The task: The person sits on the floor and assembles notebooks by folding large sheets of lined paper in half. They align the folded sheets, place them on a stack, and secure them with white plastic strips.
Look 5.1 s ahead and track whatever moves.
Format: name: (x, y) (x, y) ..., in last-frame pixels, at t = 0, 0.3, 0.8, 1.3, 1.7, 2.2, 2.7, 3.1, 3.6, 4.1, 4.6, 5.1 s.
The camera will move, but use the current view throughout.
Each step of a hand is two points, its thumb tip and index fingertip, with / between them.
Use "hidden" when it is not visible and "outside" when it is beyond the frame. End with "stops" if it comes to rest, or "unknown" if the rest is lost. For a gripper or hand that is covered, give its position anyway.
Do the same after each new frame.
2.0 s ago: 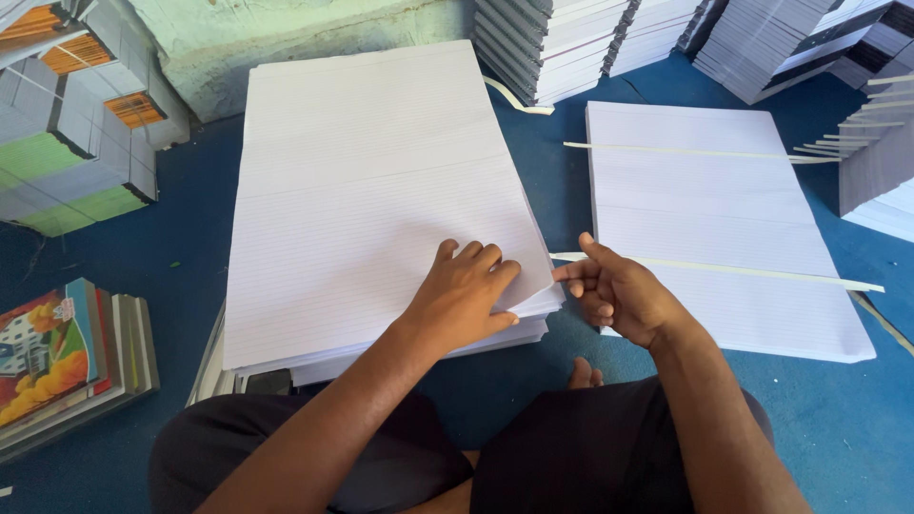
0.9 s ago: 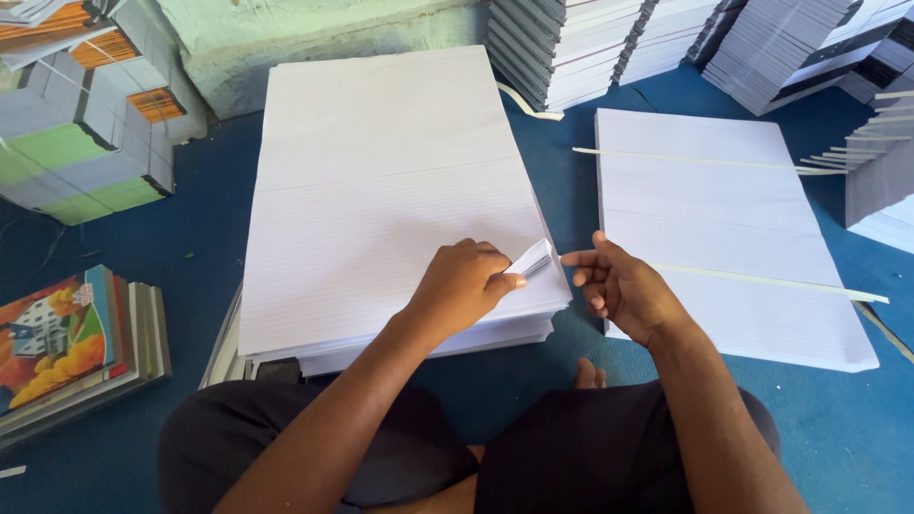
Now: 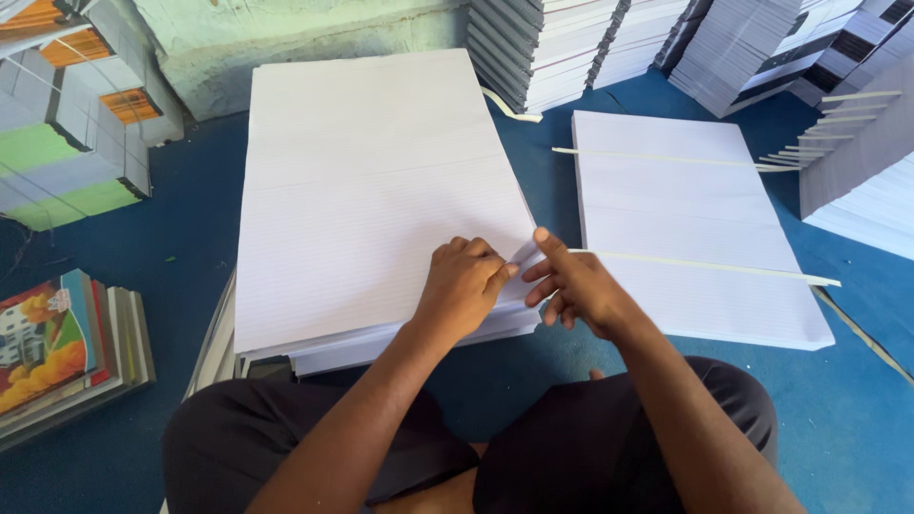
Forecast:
left hand: (515, 268)/(503, 277) (520, 290)/(504, 270) (523, 295)/(504, 266) (504, 261)/(500, 252) (480, 217)/(497, 195) (488, 212)/(490, 188) (500, 214)/(507, 195) (507, 216)/(511, 197) (508, 213)/(512, 196) (484, 190)/(489, 177) (498, 197)/(496, 185) (491, 174)/(493, 177)
right hand: (545, 234)/(535, 283) (533, 238)/(524, 294) (535, 261)/(531, 297) (543, 276)/(551, 311) (540, 281)/(553, 315) (532, 269)/(556, 300) (537, 278)/(557, 307) (538, 277)/(560, 309) (539, 274)/(561, 312) (540, 257)/(559, 274) (541, 265)/(551, 298) (546, 271)/(561, 311)

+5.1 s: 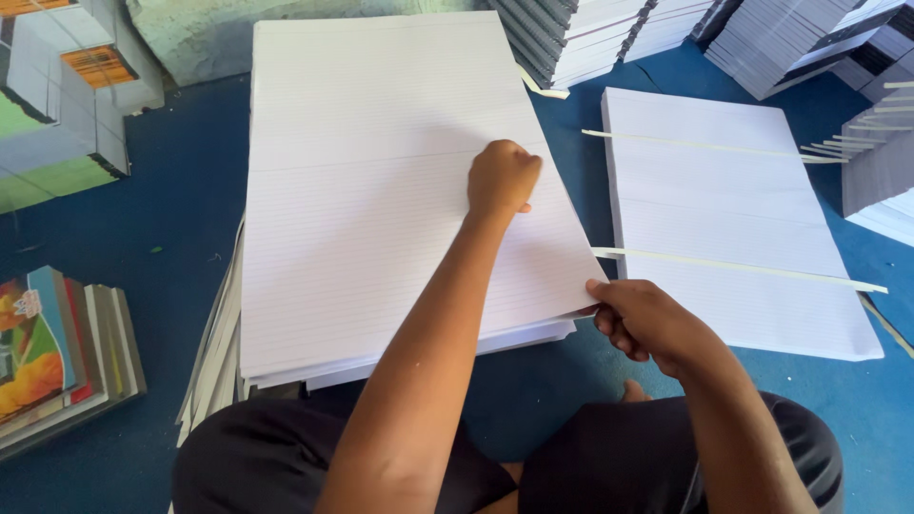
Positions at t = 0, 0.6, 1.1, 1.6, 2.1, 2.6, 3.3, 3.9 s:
sheaf of large lined paper sheets: (400, 168) (400, 170) (394, 171) (378, 170) (390, 169) stops
left hand: (529, 164)/(529, 167) (505, 138)/(487, 138) (458, 119)/(467, 138) (420, 123)/(441, 131) (415, 125)/(448, 131) (443, 118)/(468, 123) (472, 113)/(486, 126) (450, 118)/(471, 128)
right hand: (590, 280)/(606, 326) (575, 265)/(596, 307) (513, 304)/(549, 325) (519, 326)/(556, 337) (544, 313)/(569, 335) (590, 296)/(606, 333) (553, 282)/(575, 315) (570, 285)/(593, 323)

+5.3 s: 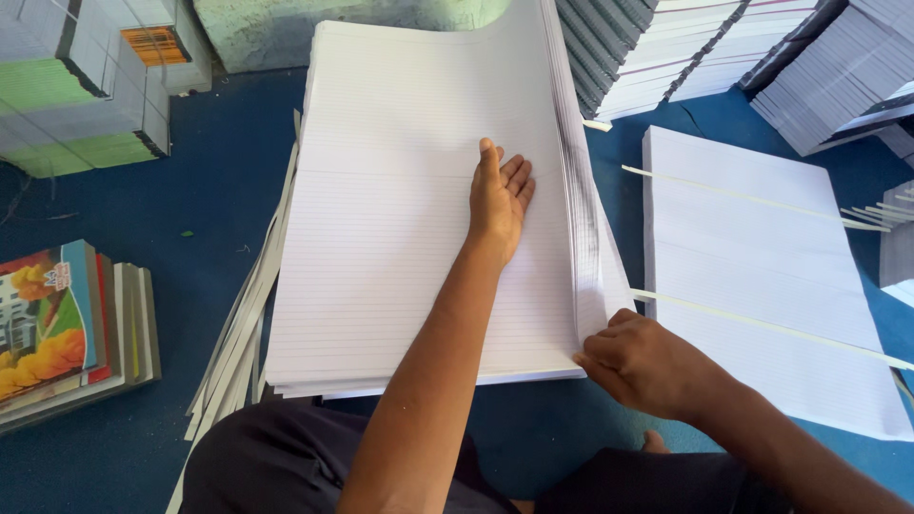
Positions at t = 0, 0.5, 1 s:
left hand: (484, 141)/(499, 151) (483, 144)/(500, 155) (547, 153)/(543, 159)

